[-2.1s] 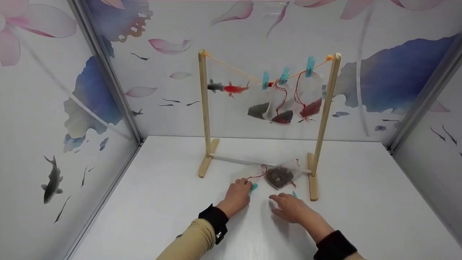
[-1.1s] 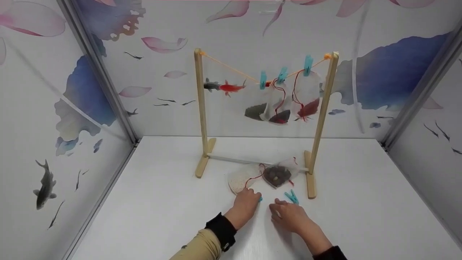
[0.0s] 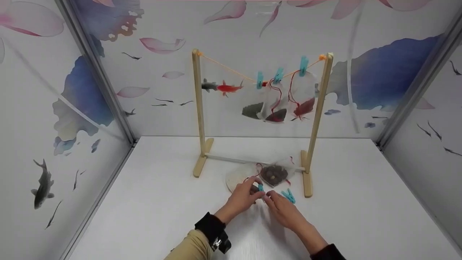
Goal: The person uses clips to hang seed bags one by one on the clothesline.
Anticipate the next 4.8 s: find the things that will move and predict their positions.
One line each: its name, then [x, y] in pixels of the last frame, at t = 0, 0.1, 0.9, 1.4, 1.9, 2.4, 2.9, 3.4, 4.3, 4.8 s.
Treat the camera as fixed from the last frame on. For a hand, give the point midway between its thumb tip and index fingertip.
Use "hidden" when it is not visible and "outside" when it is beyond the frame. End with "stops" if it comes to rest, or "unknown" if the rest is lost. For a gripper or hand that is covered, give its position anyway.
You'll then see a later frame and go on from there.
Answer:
turquoise clothespin: [261, 188] [260, 189] [263, 191] [260, 192] [264, 191] [264, 190] [265, 186] [265, 163] [253, 90] [253, 73]
mesh bag of white seeds: [240, 177] [240, 177] [240, 177] [240, 177] [237, 176] [231, 183] [226, 184] [233, 181] [226, 119] [231, 102]
left hand: [267, 190] [266, 189] [262, 186] [261, 189] [251, 186] [248, 188] [248, 191] [242, 175] [229, 105] [232, 86]
right hand: [266, 198] [266, 198] [268, 197] [269, 198] [272, 197] [273, 196] [274, 192] [274, 168] [266, 94] [264, 76]

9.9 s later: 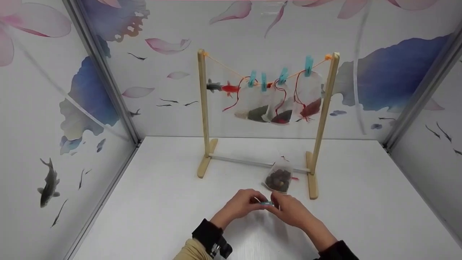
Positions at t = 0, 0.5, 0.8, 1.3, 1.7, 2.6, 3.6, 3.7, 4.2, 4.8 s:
turquoise clothespin: [266, 204] [263, 202] [261, 198] [270, 185] [287, 169] [283, 166] [267, 165] [267, 166] [270, 162] [260, 140]
mesh bag of large brown seeds: [279, 178] [279, 178] [279, 178] [279, 178] [278, 178] [265, 180] [242, 185] [242, 185] [241, 183] [226, 162]
left hand: [270, 204] [269, 203] [267, 198] [267, 186] [270, 180] [267, 177] [247, 174] [248, 173] [247, 172] [233, 152]
right hand: [271, 205] [270, 209] [270, 204] [279, 190] [296, 178] [293, 174] [280, 172] [280, 172] [282, 167] [271, 144]

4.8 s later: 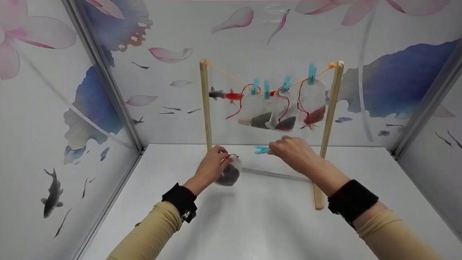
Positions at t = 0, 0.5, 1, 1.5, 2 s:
turquoise clothespin: [263, 150] [252, 99] [246, 78] [242, 83] hidden
mesh bag of large brown seeds: [229, 172] [224, 138] [228, 112] [234, 104] hidden
left hand: [236, 161] [227, 117] [232, 90] [237, 85] unknown
right hand: [274, 153] [265, 105] [257, 80] [252, 85] unknown

